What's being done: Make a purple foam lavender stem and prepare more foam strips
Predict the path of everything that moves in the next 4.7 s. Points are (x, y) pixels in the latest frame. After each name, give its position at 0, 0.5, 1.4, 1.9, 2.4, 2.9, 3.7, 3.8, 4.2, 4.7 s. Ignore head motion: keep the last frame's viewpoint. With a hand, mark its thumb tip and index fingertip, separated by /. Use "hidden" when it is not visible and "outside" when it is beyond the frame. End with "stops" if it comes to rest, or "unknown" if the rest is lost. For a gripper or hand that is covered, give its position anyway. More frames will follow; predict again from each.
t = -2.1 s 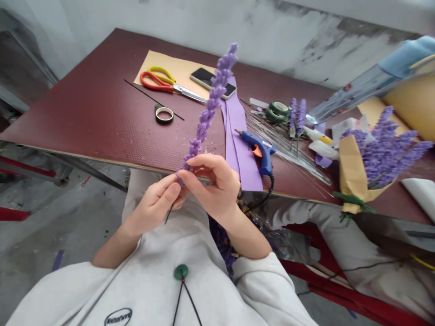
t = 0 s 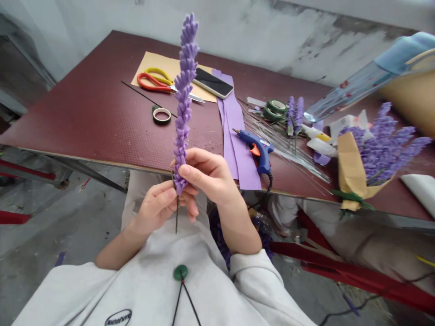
purple foam lavender stem: (184, 109) (156, 106) (175, 104) (175, 106) (173, 113) (174, 117) (172, 118) (172, 117) (170, 114) (166, 109)
blue hot glue gun: (257, 147) (257, 147) (267, 140) (260, 144) (227, 148) (219, 150) (217, 150) (217, 150) (231, 146) (259, 143)
left hand: (177, 189)/(196, 195) (174, 186)/(178, 195) (177, 174)/(180, 191) (175, 169)/(174, 188) (169, 160)/(167, 173) (168, 162)/(163, 172) (167, 161)/(161, 171) (167, 161)/(160, 171) (166, 161)/(156, 174) (166, 161)/(155, 178)
right hand: (180, 172)/(174, 166) (267, 143)/(264, 146) (258, 152)/(275, 154) (244, 160)/(270, 158) (221, 165)/(242, 161) (217, 167)/(234, 160) (220, 167)/(233, 161) (220, 167)/(233, 161) (227, 163)/(246, 160) (252, 156)/(270, 157)

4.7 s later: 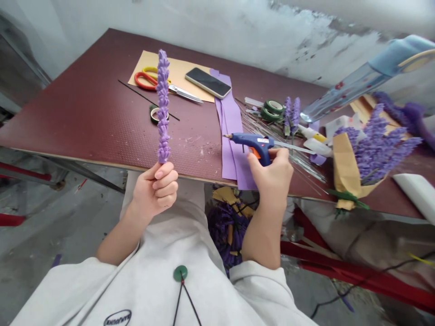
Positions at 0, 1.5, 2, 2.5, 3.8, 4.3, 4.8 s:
purple foam lavender stem: (163, 110) (174, 110) (174, 111) (176, 112) (175, 104) (175, 95) (211, 106)
blue hot glue gun: (257, 144) (278, 153) stops
small green leaf: hidden hidden hidden hidden (202, 169) (184, 178) (185, 179)
left hand: (164, 162)/(152, 179) (168, 165)/(159, 182) (172, 167)/(159, 183) (172, 168)/(160, 183) (174, 167)/(168, 189) (174, 173)/(171, 197) (180, 176)/(182, 195)
right hand: (250, 156)/(268, 157) (279, 127)/(287, 128) unknown

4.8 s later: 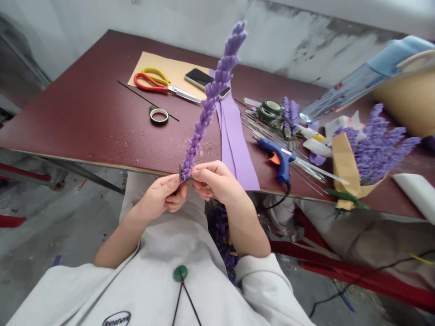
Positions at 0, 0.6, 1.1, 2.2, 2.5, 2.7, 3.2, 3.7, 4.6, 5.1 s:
purple foam lavender stem: (210, 107) (214, 94) (254, 117) (177, 52) (168, 52) (191, 68) (264, 68) (297, 109) (292, 105) hidden
small green leaf: (185, 180) (184, 172) hidden (183, 135) (179, 126) (186, 129) (251, 126) hidden hidden hidden
left hand: (179, 177)/(182, 196) (182, 173)/(185, 181) (187, 176)/(190, 179) (189, 145)/(193, 143) (188, 137)/(189, 137) (191, 138)/(192, 140) (190, 159)/(200, 154) (186, 160)/(197, 140) (184, 163)/(198, 138) (171, 161)/(184, 152)
right hand: (192, 177)/(200, 188) (196, 163)/(191, 178) (190, 178)/(189, 171) (192, 156)/(196, 150) (188, 155)/(195, 154) (187, 155)/(188, 158) (245, 148)/(240, 152) (307, 130)/(305, 141) (276, 137)/(298, 131) (234, 107)/(241, 112)

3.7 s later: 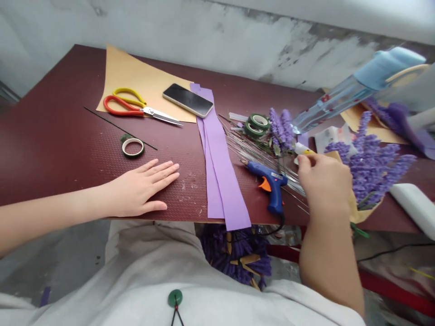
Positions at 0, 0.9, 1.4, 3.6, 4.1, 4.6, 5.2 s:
single purple foam strip: (220, 160) (220, 160) (220, 160) (233, 92) (263, 116) (371, 202) (198, 206)
left hand: (168, 204)/(179, 176) (166, 206)/(180, 172) (149, 210)/(164, 194) (175, 162)/(178, 167) (166, 174)/(170, 177) (103, 205)/(122, 170) (154, 161)/(176, 164)
right hand: (298, 157)/(297, 166) (265, 166)/(288, 157) (218, 133)/(226, 137) (224, 68)/(226, 68) unknown

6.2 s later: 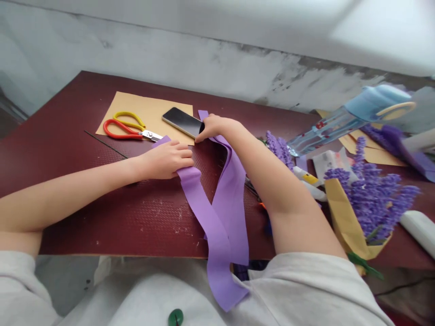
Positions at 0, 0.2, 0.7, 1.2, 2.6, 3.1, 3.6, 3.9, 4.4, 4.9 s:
blue hot glue gun: (270, 199) (270, 199) (270, 199) (270, 199) (256, 170) (281, 157) (325, 133) (227, 147) (201, 161) (199, 163)
single purple foam strip: (206, 216) (210, 221) (206, 224) (181, 210) (211, 188) (225, 182) (231, 173) (210, 173) (239, 174) (239, 174)
black smartphone: (184, 122) (191, 118) (198, 125) stops
left hand: (182, 167)/(188, 168) (190, 172)/(192, 174) (168, 186)/(179, 168) (149, 193)/(174, 173) (188, 191)/(190, 176) (179, 179)/(179, 164) (177, 171)/(177, 163) (163, 174)/(162, 174) unknown
right hand: (195, 142)/(203, 128) (204, 133)/(210, 119) (253, 151)/(251, 141) (263, 212)/(268, 216) (240, 190)/(241, 182) (256, 186)/(266, 174) (298, 161)/(314, 148) (222, 172)/(227, 155) (193, 180)/(200, 165) (188, 182)/(199, 164)

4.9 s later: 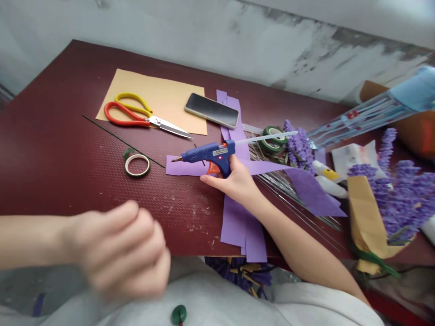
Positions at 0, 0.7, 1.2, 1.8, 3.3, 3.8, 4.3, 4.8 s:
blue hot glue gun: (213, 155) (206, 164) (207, 165) (211, 168) (218, 169) (222, 168) (226, 168) (225, 166)
left hand: (138, 239)/(148, 236) (158, 208)/(170, 199) (152, 174)/(165, 170) (156, 174)/(171, 168) stops
right hand: (202, 177)/(212, 156) (209, 180)/(212, 177) (213, 181)/(216, 177) (216, 182)/(214, 175) (224, 185)/(225, 178) (228, 184)/(228, 177) (232, 182)/(232, 173) (221, 179)/(232, 167)

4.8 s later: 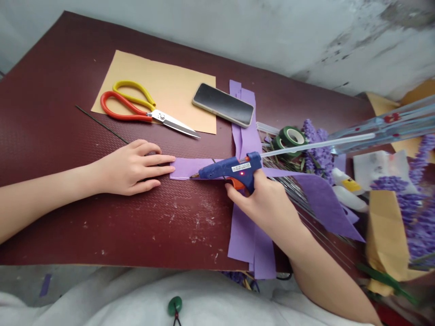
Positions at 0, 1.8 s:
blue hot glue gun: (235, 170) (247, 170)
right hand: (229, 186)/(241, 171) (255, 190)/(257, 179)

